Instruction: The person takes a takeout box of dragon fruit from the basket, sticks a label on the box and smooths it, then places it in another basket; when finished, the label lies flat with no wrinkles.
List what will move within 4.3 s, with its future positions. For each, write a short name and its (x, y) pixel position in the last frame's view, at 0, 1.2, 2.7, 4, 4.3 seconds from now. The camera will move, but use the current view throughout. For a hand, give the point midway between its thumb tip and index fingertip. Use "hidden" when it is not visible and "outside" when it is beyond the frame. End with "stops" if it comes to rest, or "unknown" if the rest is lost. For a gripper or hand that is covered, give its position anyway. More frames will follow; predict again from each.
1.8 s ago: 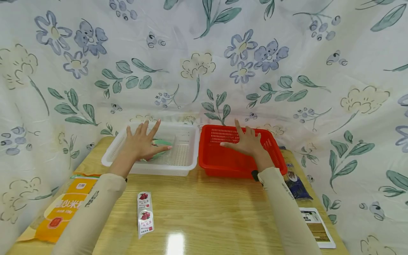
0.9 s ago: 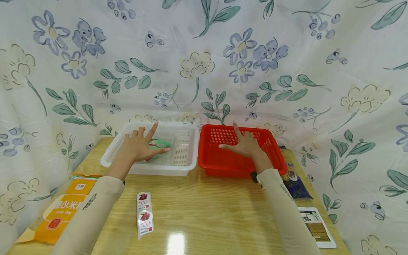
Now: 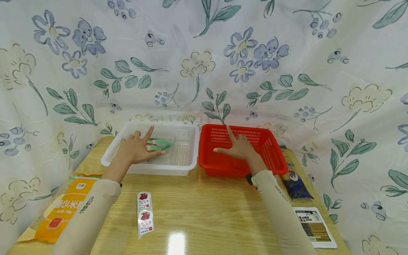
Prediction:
left hand: (154, 139) (144, 143) (129, 146) (114, 150) (111, 152)
right hand: (217, 138) (208, 142) (199, 144) (191, 145) (190, 145)

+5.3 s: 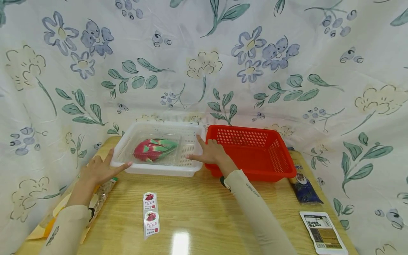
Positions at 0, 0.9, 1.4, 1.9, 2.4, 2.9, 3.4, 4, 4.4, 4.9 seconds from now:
right hand: (188, 145) (179, 145) (174, 147) (171, 148) (168, 150) (169, 150) (170, 152) (168, 152) (167, 148) (167, 141)

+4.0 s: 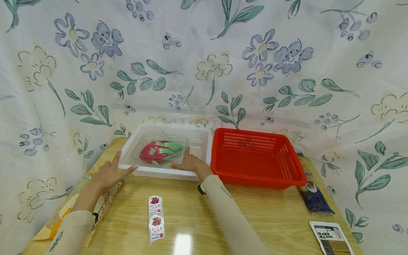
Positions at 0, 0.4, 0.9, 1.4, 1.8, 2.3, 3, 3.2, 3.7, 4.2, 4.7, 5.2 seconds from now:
clear plastic takeout box with dragon fruit: (162, 149) (163, 149) (163, 147) (162, 147) (163, 147) (163, 146) (166, 146) (167, 145) (167, 144) stops
left hand: (122, 158) (122, 158) (122, 158) (122, 159) (123, 158) (123, 158) (122, 158) (122, 158) (122, 159) (126, 155) (138, 147) (139, 146)
right hand: (175, 155) (174, 151) (174, 144) (174, 143) (176, 141) (178, 141) (182, 140) (183, 140) (185, 139) stops

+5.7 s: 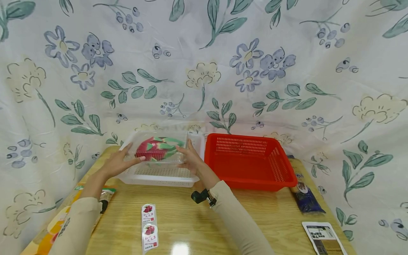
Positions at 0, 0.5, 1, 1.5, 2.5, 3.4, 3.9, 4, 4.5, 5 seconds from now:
right hand: (179, 142) (180, 141) (178, 144) (175, 148) (176, 147) (178, 147) (176, 148) stops

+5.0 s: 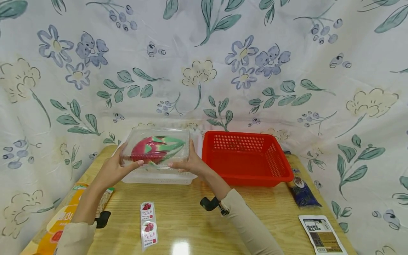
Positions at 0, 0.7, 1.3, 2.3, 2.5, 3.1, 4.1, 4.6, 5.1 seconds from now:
clear plastic takeout box with dragon fruit: (156, 148) (156, 149) (157, 150) (159, 152) (159, 152) (161, 154) (163, 157) (164, 160) (164, 162)
left hand: (129, 151) (130, 152) (130, 154) (130, 158) (130, 158) (131, 159) (133, 163) (134, 165) (134, 170)
right hand: (173, 148) (173, 149) (175, 151) (177, 154) (178, 154) (180, 155) (182, 156) (184, 158) (187, 161)

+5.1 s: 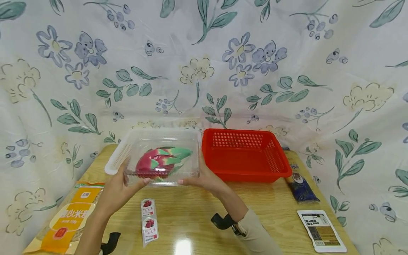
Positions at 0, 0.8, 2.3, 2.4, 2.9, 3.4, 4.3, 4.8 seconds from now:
clear plastic takeout box with dragon fruit: (163, 159) (164, 164) (171, 170) (171, 170) (175, 175) (178, 180) (180, 187) (184, 192)
left hand: (134, 167) (136, 171) (142, 177) (143, 178) (146, 182) (150, 187) (150, 194) (154, 200)
right hand: (185, 158) (186, 163) (194, 170) (195, 171) (198, 175) (201, 180) (203, 187) (208, 193)

